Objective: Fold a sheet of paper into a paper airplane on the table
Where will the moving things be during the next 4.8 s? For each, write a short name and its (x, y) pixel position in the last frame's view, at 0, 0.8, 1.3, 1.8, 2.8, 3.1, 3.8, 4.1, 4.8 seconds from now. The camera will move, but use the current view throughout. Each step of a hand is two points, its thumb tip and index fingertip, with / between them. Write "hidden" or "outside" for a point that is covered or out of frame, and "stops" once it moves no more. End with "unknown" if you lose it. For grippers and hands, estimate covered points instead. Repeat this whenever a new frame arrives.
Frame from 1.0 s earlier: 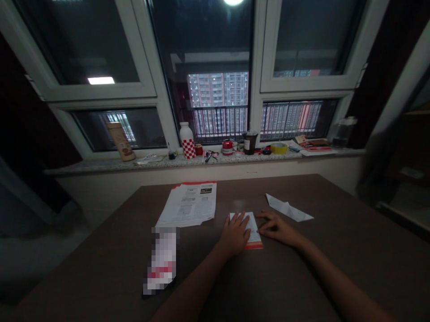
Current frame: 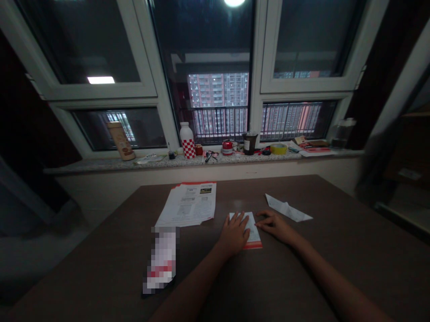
right hand: (259, 226)/(255, 225) (257, 219)/(252, 214) (257, 218)/(252, 212) (255, 221)/(253, 216) (261, 239)/(255, 220) (263, 246)/(255, 220) (260, 233)/(257, 225) (260, 232)/(259, 231) (258, 221)/(253, 216)

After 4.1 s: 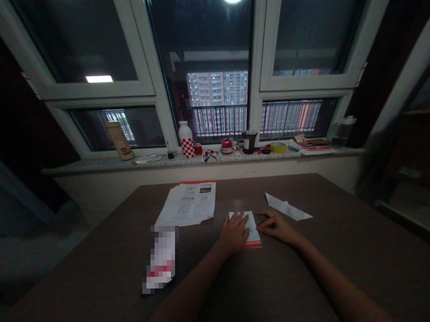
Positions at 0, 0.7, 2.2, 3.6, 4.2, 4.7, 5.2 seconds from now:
right hand: (259, 231)/(258, 230) (257, 220)/(253, 215) (258, 233)/(254, 216) (264, 248)/(254, 218) (259, 229)/(258, 227) (257, 220)/(254, 217) (256, 219)/(252, 212)

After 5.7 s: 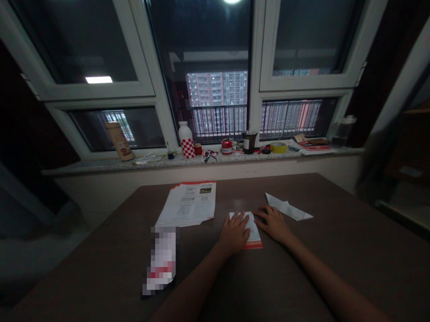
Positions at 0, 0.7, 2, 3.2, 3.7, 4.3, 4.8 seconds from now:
folded white paper with red stripe: (246, 230) (246, 230) (246, 230) (248, 229) (250, 230) (253, 228) (254, 226)
left hand: (249, 230)/(250, 217) (249, 230)/(249, 217) (250, 230)/(250, 217) (248, 229)/(245, 215) (244, 227)/(245, 221) (249, 229)/(248, 225) (242, 224)/(243, 223)
right hand: (256, 221)/(253, 212) (260, 237)/(255, 217) (260, 227)/(256, 225) (256, 231)/(251, 221) (262, 225)/(255, 225) (261, 237)/(256, 223) (263, 217)/(259, 219)

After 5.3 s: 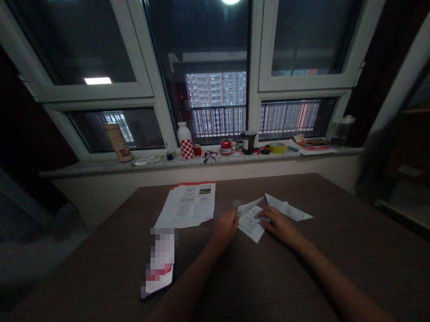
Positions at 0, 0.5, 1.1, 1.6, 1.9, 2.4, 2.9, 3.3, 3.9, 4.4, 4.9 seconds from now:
left hand: (237, 218)/(240, 212) (232, 219)/(237, 205) (243, 228)/(244, 223) (245, 232)/(246, 226) (247, 234)/(248, 226) (247, 234)/(247, 226) (244, 231)/(246, 225) (244, 231)/(246, 226) (244, 229)/(245, 224) (243, 227)/(247, 220) (244, 228)/(247, 220)
right hand: (261, 222)/(259, 219) (258, 235)/(252, 229) (257, 239)/(250, 224) (262, 237)/(253, 227) (261, 232)/(254, 226) (257, 223)/(259, 212) (255, 225)/(249, 218) (254, 226)/(249, 223) (252, 229)/(247, 223) stops

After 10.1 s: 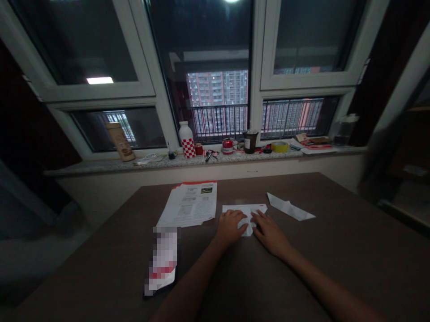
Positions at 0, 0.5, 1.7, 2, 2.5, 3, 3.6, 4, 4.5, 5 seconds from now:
left hand: (248, 225)/(248, 218) (249, 223)/(248, 217) (248, 224)/(246, 213) (251, 232)/(246, 213) (252, 235)/(247, 215) stops
right hand: (254, 229)/(250, 216) (254, 229)/(251, 215) (253, 232)/(250, 221) (256, 228)/(251, 222) (256, 228)/(250, 219) (256, 228)/(250, 218) (257, 229)/(254, 230) (256, 233)/(256, 236) (262, 224)/(263, 226) (259, 228)/(254, 222)

